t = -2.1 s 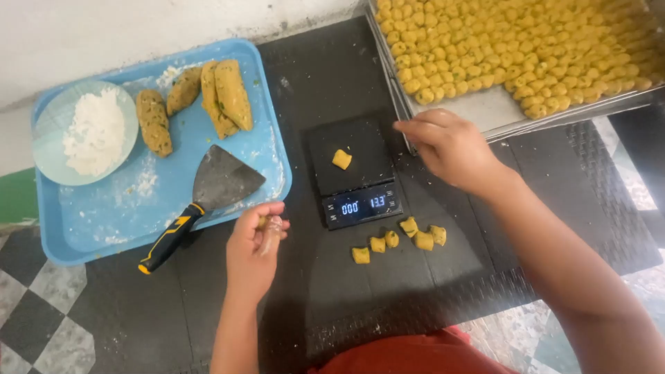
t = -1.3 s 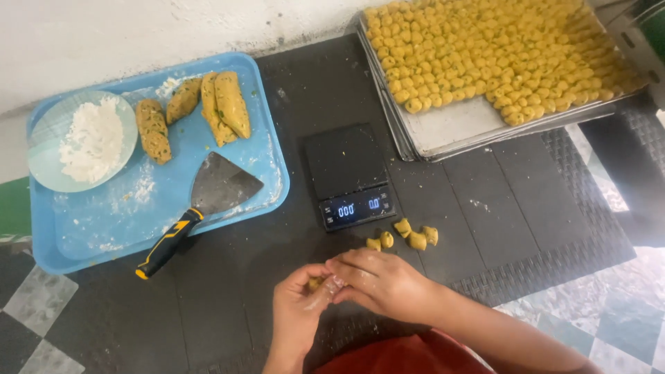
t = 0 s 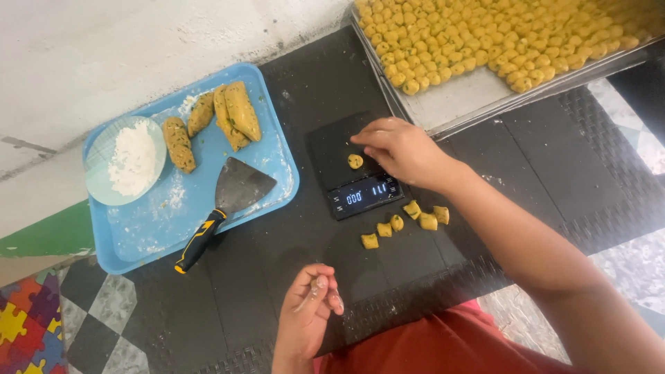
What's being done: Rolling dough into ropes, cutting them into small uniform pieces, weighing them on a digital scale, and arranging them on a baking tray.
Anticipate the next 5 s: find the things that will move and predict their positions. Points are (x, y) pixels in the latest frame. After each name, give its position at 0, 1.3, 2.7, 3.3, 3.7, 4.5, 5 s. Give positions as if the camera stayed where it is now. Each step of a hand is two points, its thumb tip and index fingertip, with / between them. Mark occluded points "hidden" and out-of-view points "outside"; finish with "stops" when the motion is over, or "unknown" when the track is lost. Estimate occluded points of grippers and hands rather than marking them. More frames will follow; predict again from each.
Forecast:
yellow dough piece: (355, 161) (362, 278) hidden (477, 72) (479, 70) (485, 67) (485, 67)
yellow dough piece: (370, 241) (370, 241) (370, 241) (369, 241) (344, 162) (327, 202) (352, 245)
small yellow dough scrap: hidden (329, 282) hidden hidden (326, 186) (304, 253) (321, 257)
left hand: (325, 278)/(333, 273) (349, 275)/(348, 273) (342, 263)/(349, 256) (373, 252)/(371, 240) (347, 179)/(332, 150) (319, 236)/(317, 221) (341, 249)/(341, 248)
right hand: (370, 150)/(354, 141) (343, 293)/(341, 277) (347, 169)/(343, 162) (474, 68)/(481, 60) (478, 80)/(476, 63) (335, 211)/(329, 203) (345, 263)/(334, 237)

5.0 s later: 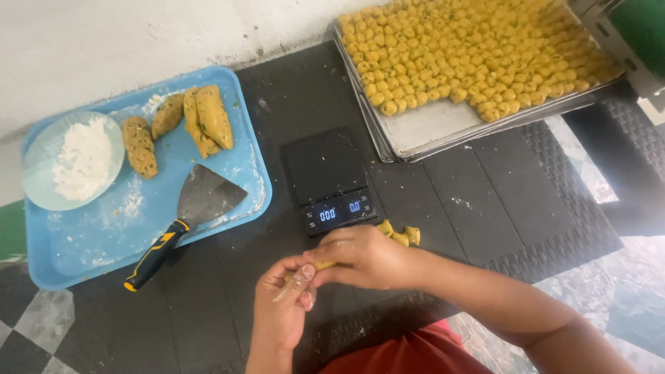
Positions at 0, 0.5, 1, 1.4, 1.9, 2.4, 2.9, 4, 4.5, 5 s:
yellow dough piece: (323, 266) (325, 225) (327, 186) (385, 143) (442, 100) stops
yellow dough piece: (356, 248) (356, 248) (356, 248) (356, 248) (356, 248) (339, 218) (320, 168) (343, 277) (339, 292) (365, 245)
small yellow dough scrap: (290, 276) (296, 284) (302, 292) (306, 298) (318, 277) (299, 253) (279, 228) hidden hidden (295, 286)
left hand: (311, 268)/(312, 267) (331, 270)/(326, 274) (293, 275)/(313, 308) (294, 273)/(318, 293) (340, 279)/(339, 266) (340, 229)/(334, 223) (285, 232)/(290, 215) (332, 268)/(344, 262) (354, 294)/(351, 290) (303, 284)/(307, 283)
right hand: (316, 285)/(306, 257) (326, 191)/(317, 178) (351, 159)/(342, 148) (325, 195)/(312, 183) (438, 107)/(440, 96) (442, 123)/(444, 101) (406, 149)/(399, 137) (350, 285)/(346, 266) (351, 304)/(340, 291) (358, 257)/(341, 246)

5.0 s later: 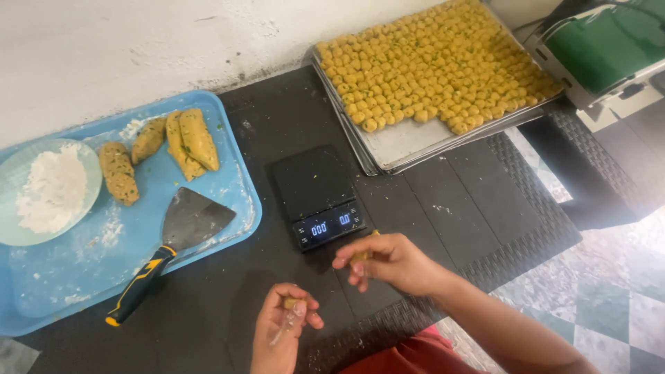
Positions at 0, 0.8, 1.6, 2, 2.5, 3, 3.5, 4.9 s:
yellow dough piece: (359, 256) (305, 201) (380, 146) (411, 124) stops
yellow dough piece: (400, 243) (400, 243) (400, 243) (400, 243) (400, 243) (403, 248) (318, 193) (328, 301)
small yellow dough scrap: (292, 303) (271, 324) hidden hidden hidden hidden (315, 306) hidden
left hand: (301, 300)/(304, 299) (288, 313)/(299, 308) (294, 299)/(301, 329) (290, 303)/(294, 331) (293, 305)/(298, 333) (309, 307)/(322, 318) (320, 311)/(326, 293) (318, 299)/(321, 296)
right hand: (355, 267)/(338, 257) (317, 191)/(307, 182) (417, 128)/(422, 151) (408, 131)/(406, 116) (405, 127)/(406, 118) (404, 256)/(399, 240) (320, 205)/(313, 193) (323, 310)/(323, 289)

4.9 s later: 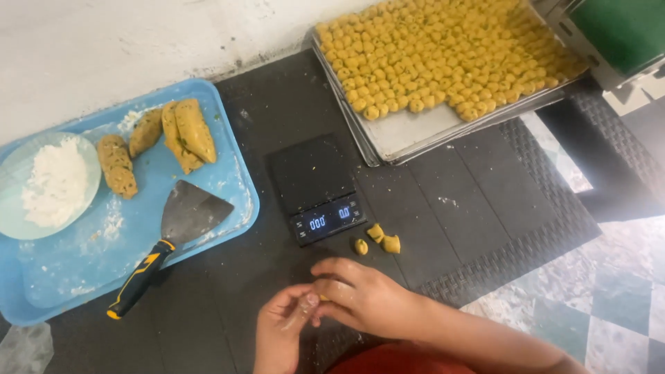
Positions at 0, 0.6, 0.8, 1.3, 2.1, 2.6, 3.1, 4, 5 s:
yellow dough piece: (324, 298) (332, 309) (346, 303) (334, 256) (316, 187) (366, 146) (412, 108) (403, 114) (403, 114)
yellow dough piece: (391, 244) (391, 244) (391, 244) (391, 244) (391, 244) (391, 244) (391, 244) (389, 243) (309, 175)
left hand: (316, 296)/(318, 292) (335, 300)/(336, 301) (333, 301)/(337, 306) (284, 291)/(281, 305) (284, 297)/(299, 328) (285, 300)/(296, 328) (281, 305)/(290, 327) (295, 300)/(312, 301) (293, 296)/(306, 306)
right hand: (316, 310)/(316, 289) (329, 323)/(327, 298) (336, 320)/(327, 300) (346, 196)/(355, 209) (333, 178)/(317, 171) (330, 212)/(319, 206) (414, 116)/(407, 98) (386, 260)/(377, 221) (341, 164)/(328, 152)

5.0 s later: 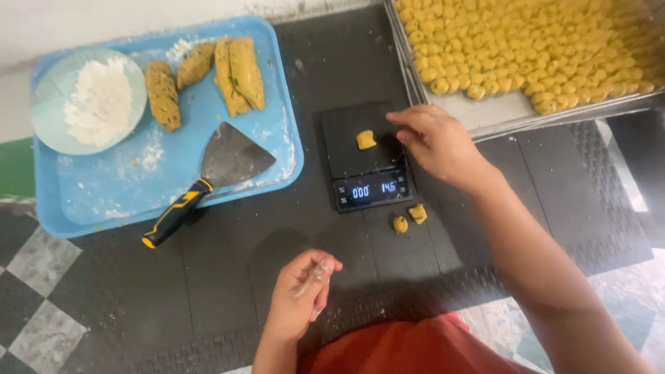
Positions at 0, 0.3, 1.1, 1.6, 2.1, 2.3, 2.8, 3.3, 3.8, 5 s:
yellow dough piece: (366, 139) (366, 139) (358, 255) (378, 268) (378, 183) (379, 151) (377, 144) stops
small yellow dough scrap: hidden hidden (324, 270) (330, 279) (294, 275) (300, 285) (313, 290) hidden hidden hidden
left hand: (329, 260)/(339, 273) (325, 268)/(335, 270) (351, 263)/(346, 248) (361, 272)/(360, 269) (317, 271)/(306, 269) (318, 276)/(311, 282) (340, 288)/(329, 291) (338, 280)/(339, 318) (423, 285)/(402, 324) (387, 270)/(382, 297)
right hand: (403, 134)/(391, 119) (387, 140)/(373, 121) (361, 261)/(350, 239) (368, 285)/(366, 265) (392, 162)/(397, 175) (384, 153)/(377, 135) (421, 149)/(413, 133) (361, 167)/(358, 153) (403, 211)/(390, 199) (436, 205)/(429, 186)

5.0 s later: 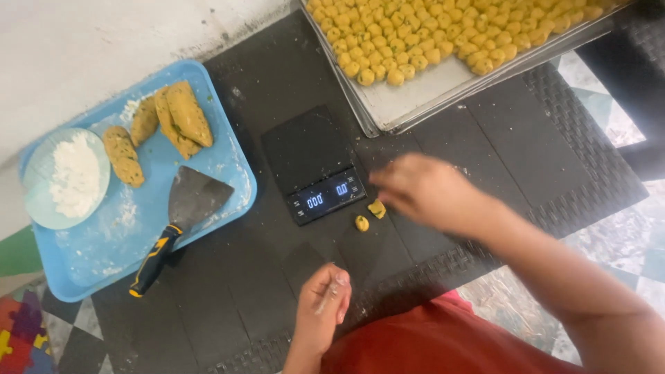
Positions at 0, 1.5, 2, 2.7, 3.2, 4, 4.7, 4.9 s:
yellow dough piece: (296, 156) (296, 156) (296, 156) (296, 156) (296, 156) (296, 156) (302, 265) (304, 299)
green-flecked dough piece: (377, 209) (377, 209) (306, 150) hidden hidden (373, 86) stops
small yellow dough scrap: hidden (278, 291) (284, 292) (282, 296) (283, 295) (286, 295) (288, 289) (292, 296)
left hand: (345, 273)/(345, 299) (288, 282)/(301, 289) (296, 283)/(307, 289) (294, 286)/(306, 293) (290, 288)/(302, 298) (301, 283)/(309, 290) (310, 280)/(308, 269) (313, 285)/(316, 283)
right hand: (382, 198)/(371, 181) (399, 85)/(401, 76) (316, 157)/(296, 135) (384, 90)/(391, 108) (443, 34)/(446, 74) (329, 140)/(316, 119) (297, 292)/(285, 274) (304, 313)/(299, 289)

